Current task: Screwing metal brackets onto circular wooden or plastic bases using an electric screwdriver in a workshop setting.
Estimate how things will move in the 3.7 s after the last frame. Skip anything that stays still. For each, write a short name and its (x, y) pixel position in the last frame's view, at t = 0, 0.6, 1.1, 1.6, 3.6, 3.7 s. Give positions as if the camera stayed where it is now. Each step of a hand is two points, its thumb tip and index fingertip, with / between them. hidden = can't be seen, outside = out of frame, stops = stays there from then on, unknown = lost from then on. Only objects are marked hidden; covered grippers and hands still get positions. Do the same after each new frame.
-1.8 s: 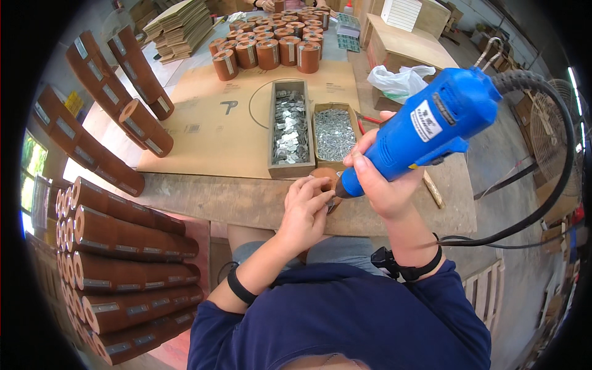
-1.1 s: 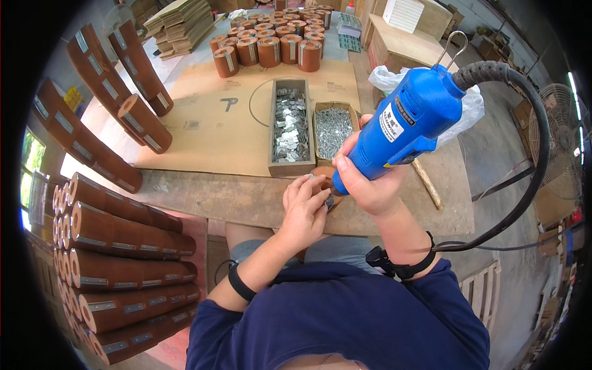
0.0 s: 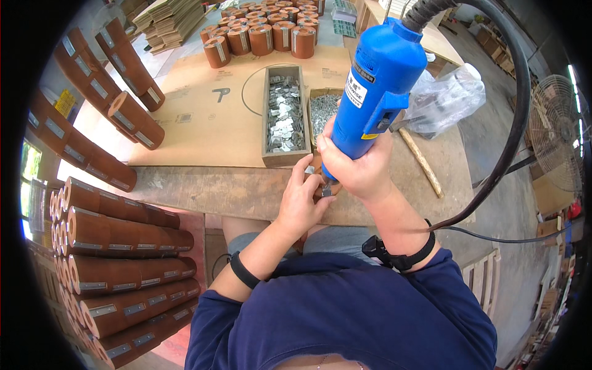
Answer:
blue electric screwdriver: (374, 96) (371, 98) (428, 148) (409, 176) stops
brown cylindrical base: (321, 177) (323, 178) (328, 175) (324, 190) (330, 182) (330, 182)
small metal bracket: (327, 191) (326, 192) (328, 191) hidden (316, 172) (316, 172)
left hand: (332, 200)/(323, 185) (332, 201)/(323, 185) (341, 200)/(327, 177) (317, 220)/(321, 196) (295, 135)/(295, 130) (302, 144)/(303, 139)
right hand: (327, 139)/(339, 106) (326, 143)/(339, 99) (421, 138)/(424, 129) (411, 164)/(409, 167) (405, 166)/(407, 167) (406, 166)/(407, 167)

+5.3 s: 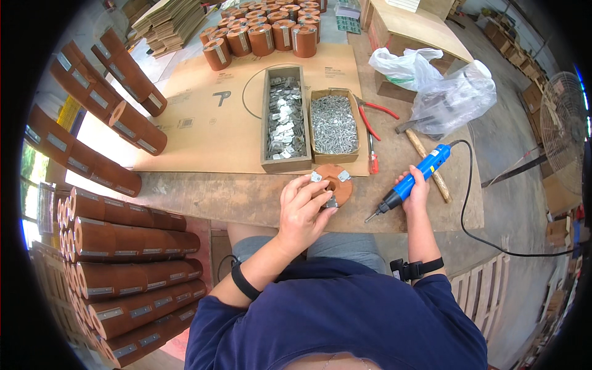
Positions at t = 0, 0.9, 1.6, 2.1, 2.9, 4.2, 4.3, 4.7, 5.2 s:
blue electric screwdriver: (413, 179) (413, 179) (408, 175) (406, 174) (462, 171) (457, 174) (454, 172) (480, 160) (422, 135)
small silver screw: hidden hidden hidden hidden (323, 216) (327, 229) (323, 228) (342, 208) hidden
left hand: (330, 211)/(329, 194) (333, 202)/(322, 169) (320, 136)/(318, 131) (323, 127)/(317, 124) (323, 227)/(329, 218) (323, 228)/(327, 222) (319, 228)/(325, 221) (338, 211)/(340, 205) (319, 208)/(333, 195)
right hand: (411, 167)/(413, 169) (411, 168)/(412, 170) (403, 165)/(404, 167) (401, 162)/(403, 165) (445, 177)/(449, 140) (427, 196)/(435, 142) (415, 203)/(429, 141) (424, 179)/(450, 114) (350, 165)/(382, 111)

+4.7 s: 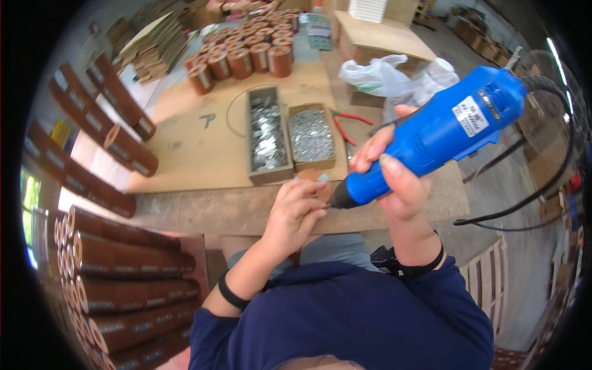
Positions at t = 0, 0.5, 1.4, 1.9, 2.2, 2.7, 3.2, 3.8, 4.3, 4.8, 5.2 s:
blue electric screwdriver: (430, 137) (363, 132) (339, 123) (330, 117) (331, 115) (337, 115) (363, 114) (388, 161) (376, 152) (380, 158) (376, 162)
brown cylindrical base: (314, 185) (308, 190) (308, 192) (311, 195) stops
left hand: (320, 213)/(321, 206) (303, 214)/(314, 200) (314, 215)/(314, 198) (324, 218)/(313, 193) (325, 215)/(315, 197) (323, 215)/(313, 199) (322, 215)/(312, 200) (317, 214)/(292, 177) (318, 214)/(292, 184) stops
right hand: (381, 161)/(399, 105) (320, 163)/(341, 114) (307, 161)/(320, 123) (300, 161)/(307, 126) (303, 157)/(313, 123) (307, 157)/(318, 123) (327, 149)/(340, 112) (378, 161)/(385, 150) (367, 163)/(381, 148) (363, 173)/(370, 153) (356, 185)/(348, 172)

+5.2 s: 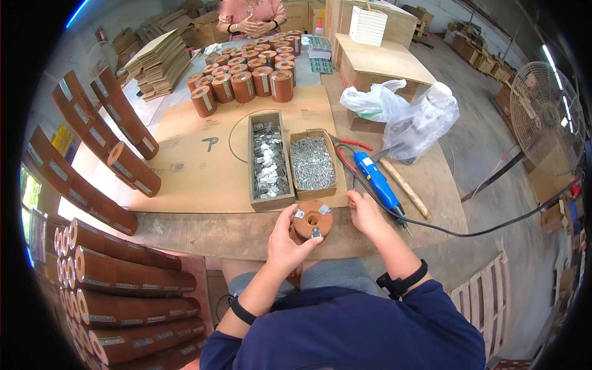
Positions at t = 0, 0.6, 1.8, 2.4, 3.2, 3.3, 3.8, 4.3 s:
red-handled manual screwdriver: (353, 192) (339, 212) (327, 216) (330, 207) (326, 205) (325, 205) (323, 200) (356, 204)
left hand: (318, 240)/(294, 207) (320, 241)/(312, 223) (319, 241)/(314, 224) (320, 241)/(314, 223) (322, 241)/(317, 224) (321, 241)/(316, 224) (319, 243)/(315, 222) (293, 243)/(296, 224)
right hand: (356, 210)/(348, 196) (348, 184)/(349, 189) (340, 186)/(339, 196) (317, 207)/(319, 212) (311, 195)/(317, 210) (309, 200)/(315, 211) (313, 205)/(325, 212) (379, 171)/(375, 188)

